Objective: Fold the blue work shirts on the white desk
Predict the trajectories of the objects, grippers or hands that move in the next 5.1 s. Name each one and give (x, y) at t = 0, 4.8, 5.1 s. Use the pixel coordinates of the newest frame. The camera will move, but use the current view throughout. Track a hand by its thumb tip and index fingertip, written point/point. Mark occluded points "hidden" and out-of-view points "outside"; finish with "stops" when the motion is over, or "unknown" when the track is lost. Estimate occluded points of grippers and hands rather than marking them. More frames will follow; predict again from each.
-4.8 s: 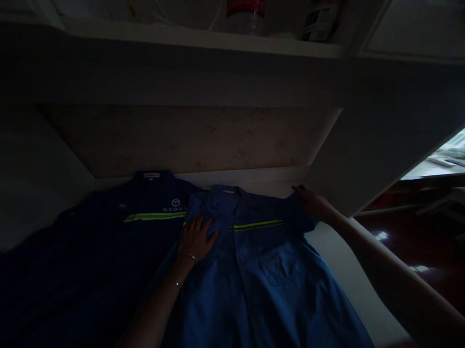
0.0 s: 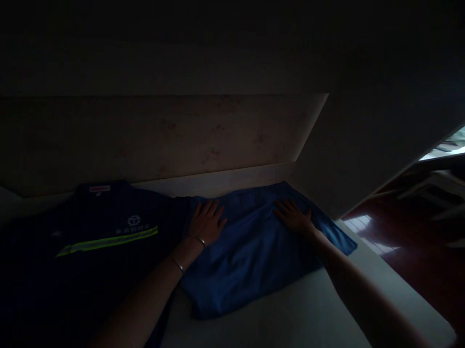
lighter blue short-sleeved work shirt: (254, 246) (275, 232) (275, 232)
left hand: (226, 219)/(224, 206) (63, 256)/(51, 248) (67, 255)/(66, 240)
right hand: (276, 212)/(275, 202) (245, 190)/(250, 185) (222, 205)/(221, 199)

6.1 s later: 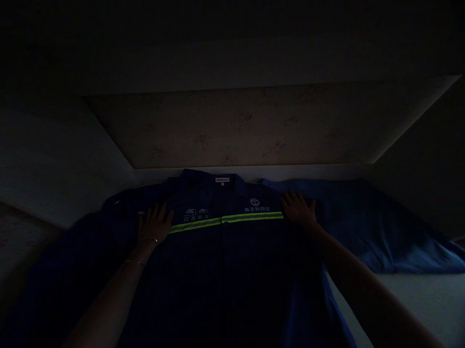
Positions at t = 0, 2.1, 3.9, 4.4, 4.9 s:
dark blue short-sleeved work shirt with chest logos: (224, 263) (222, 268) (234, 269) stops

